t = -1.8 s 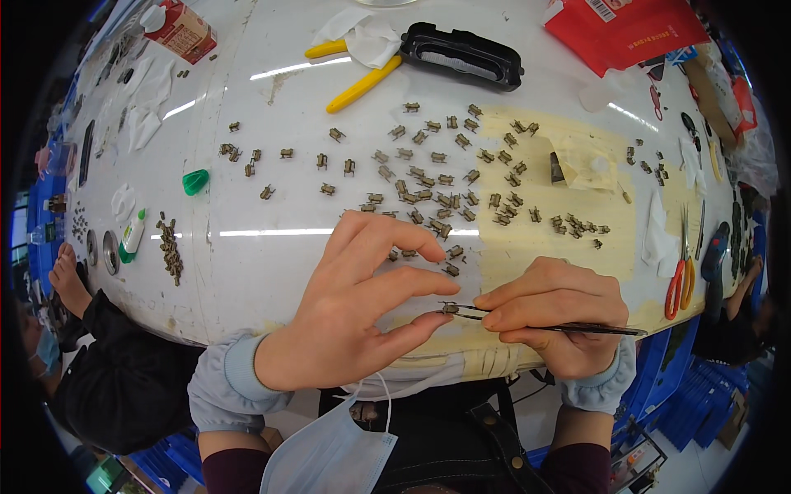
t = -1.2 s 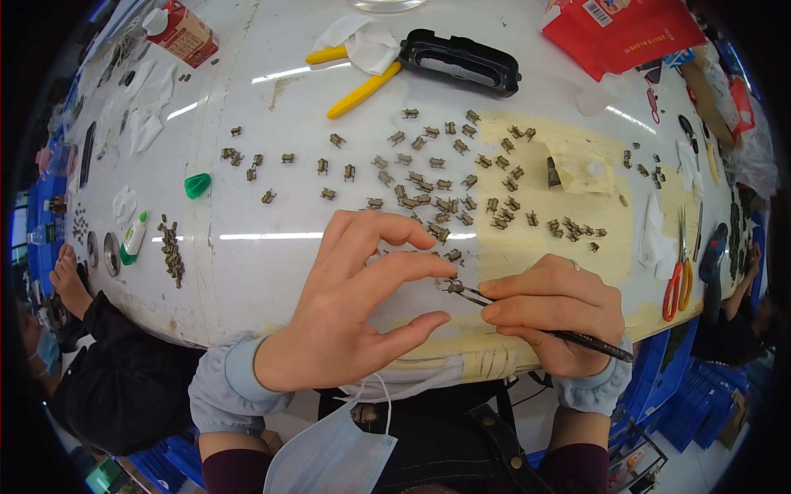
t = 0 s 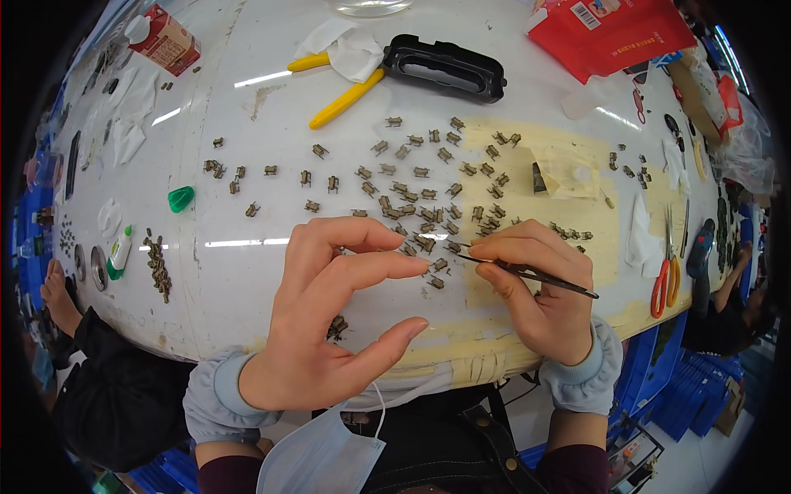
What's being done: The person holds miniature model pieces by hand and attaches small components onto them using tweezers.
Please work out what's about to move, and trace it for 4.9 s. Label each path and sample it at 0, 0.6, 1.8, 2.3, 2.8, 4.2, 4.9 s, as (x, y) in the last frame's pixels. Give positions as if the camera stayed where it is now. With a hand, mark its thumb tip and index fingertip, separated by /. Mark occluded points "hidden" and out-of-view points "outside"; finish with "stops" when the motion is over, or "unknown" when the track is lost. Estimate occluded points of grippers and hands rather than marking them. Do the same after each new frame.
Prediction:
black tweezers: (526, 270) (614, 255) (624, 264) (560, 295) (429, 316) (520, 312) (517, 307)
miniature metal model piece: hidden hidden hidden (374, 274) (356, 243) hidden hidden
left hand: (398, 326)/(406, 267) (387, 297)/(397, 269) (329, 284)/(329, 272) (363, 287)/(365, 271) (353, 265)/(377, 231) (391, 292)/(408, 264) (395, 292)/(412, 266)
right hand: (489, 268)/(484, 252) (593, 237)/(569, 235) (604, 223)/(580, 247) (533, 282)/(518, 268) (395, 310)/(375, 300) (473, 319)/(467, 301) (472, 312)/(464, 299)

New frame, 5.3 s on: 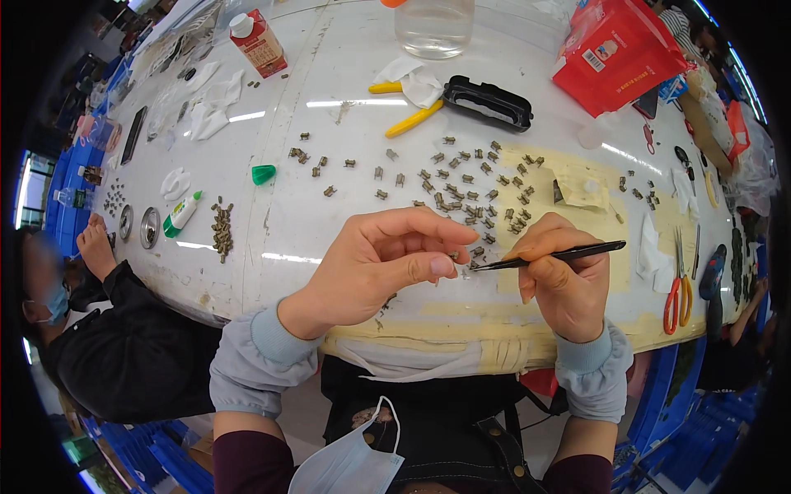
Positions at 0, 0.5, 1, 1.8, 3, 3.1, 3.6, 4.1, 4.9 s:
black tweezers: (550, 257) (555, 258) (556, 261) (557, 262) (527, 278) (526, 278) (523, 278) (525, 276) (544, 285)
miniature metal model piece: (452, 256) (451, 256) (452, 262) (456, 264) (456, 278) (456, 276) stops
tiny metal component: (472, 269) (478, 272) (479, 276) (479, 277) (473, 311) stops
left hand: (451, 267)/(466, 238) (443, 258)/(463, 246) (443, 262)/(461, 251) (442, 269)/(450, 253) (445, 287)/(460, 272) (441, 284)/(464, 269) (445, 274)/(469, 260) (444, 277)/(461, 261) (448, 283)/(462, 265)
right hand: (535, 267)/(524, 252) (545, 269)/(534, 254) (548, 272)/(533, 256) (552, 273)/(534, 258) (500, 305)/(493, 297) (499, 304)/(492, 296) (497, 303)/(490, 294) (499, 300)/(491, 291) (516, 307)/(506, 295)

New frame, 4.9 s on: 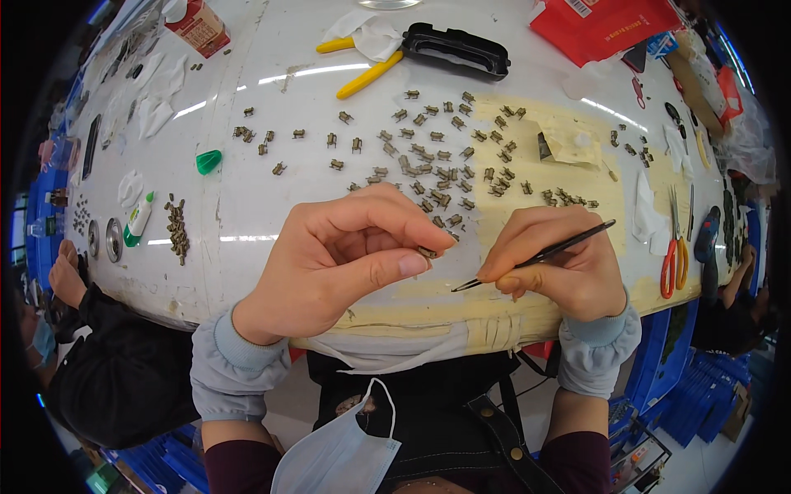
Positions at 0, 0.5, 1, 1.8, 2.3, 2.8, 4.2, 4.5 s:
black tweezers: (535, 258) (547, 266) (547, 265) (546, 264) (549, 261) (545, 261) (548, 247) (546, 240)
miniature metal model piece: (426, 252) (442, 274) (438, 272) (439, 271) (441, 271) (442, 277) stops
tiny metal component: (452, 290) (450, 288) (449, 282) (447, 274) hidden hidden hidden hidden
left hand: (418, 266)/(433, 244) (427, 282)/(445, 264) (425, 279)/(440, 258) (423, 280)/(438, 258) (427, 287)/(435, 258) (427, 293)/(444, 269) (431, 290)/(447, 265) (432, 301)/(445, 266)
right hand: (503, 285)/(490, 273) (523, 291)/(519, 272) unknown

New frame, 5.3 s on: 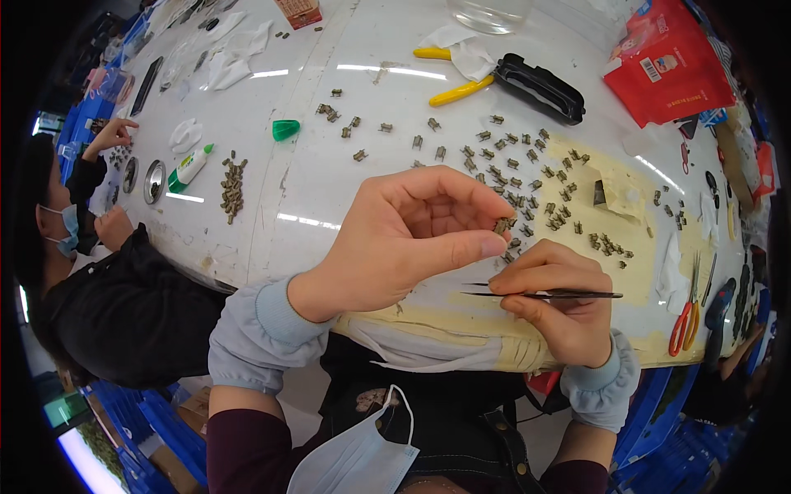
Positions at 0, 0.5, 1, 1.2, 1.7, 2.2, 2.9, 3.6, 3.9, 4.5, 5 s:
black tweezers: (544, 294) (482, 313) (485, 312) (504, 301) (529, 298) (530, 291) (543, 303) (576, 308) (578, 304) (572, 309) (580, 286)
miniature metal model piece: (503, 226) (510, 230) (511, 230) (511, 229) (503, 231) (502, 235) (494, 243) (498, 255) (500, 253) (502, 246) (496, 238)
tiny metal component: hidden hidden hidden (436, 287) (462, 282) (467, 278) (468, 281) hidden hidden hidden (502, 301)
left hand: (488, 251)/(494, 211) (497, 252)/(506, 211) (496, 250)/(508, 213) (497, 253)/(507, 213) (493, 256)/(498, 215) (491, 260)/(496, 215) (482, 264)/(490, 230) (484, 277)/(491, 244) (490, 275)/(496, 242) (489, 267)/(495, 232) (486, 260)/(490, 226)
right hand: (507, 305)/(501, 285) (454, 312)/(438, 298) (456, 308)/(442, 298) (477, 301)/(465, 292) (502, 296)/(493, 288) (504, 293)/(496, 283) (509, 301)/(505, 289) (537, 315)/(529, 299) (536, 306)/(535, 295) (530, 302)/(537, 287) (554, 294)/(550, 279)

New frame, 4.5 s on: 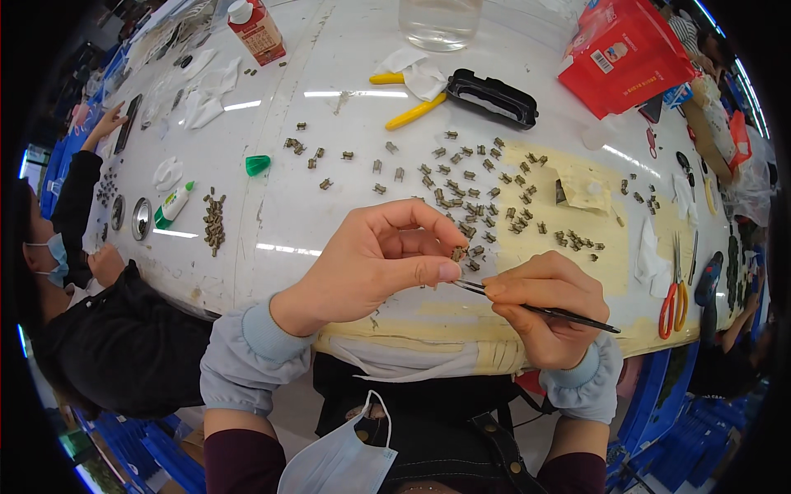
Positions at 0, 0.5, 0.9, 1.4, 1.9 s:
black tweezers: (535, 306) (542, 283) (522, 284) stops
right hand: (495, 304)/(495, 289) (517, 294)/(510, 280) (495, 306)/(490, 298) stops

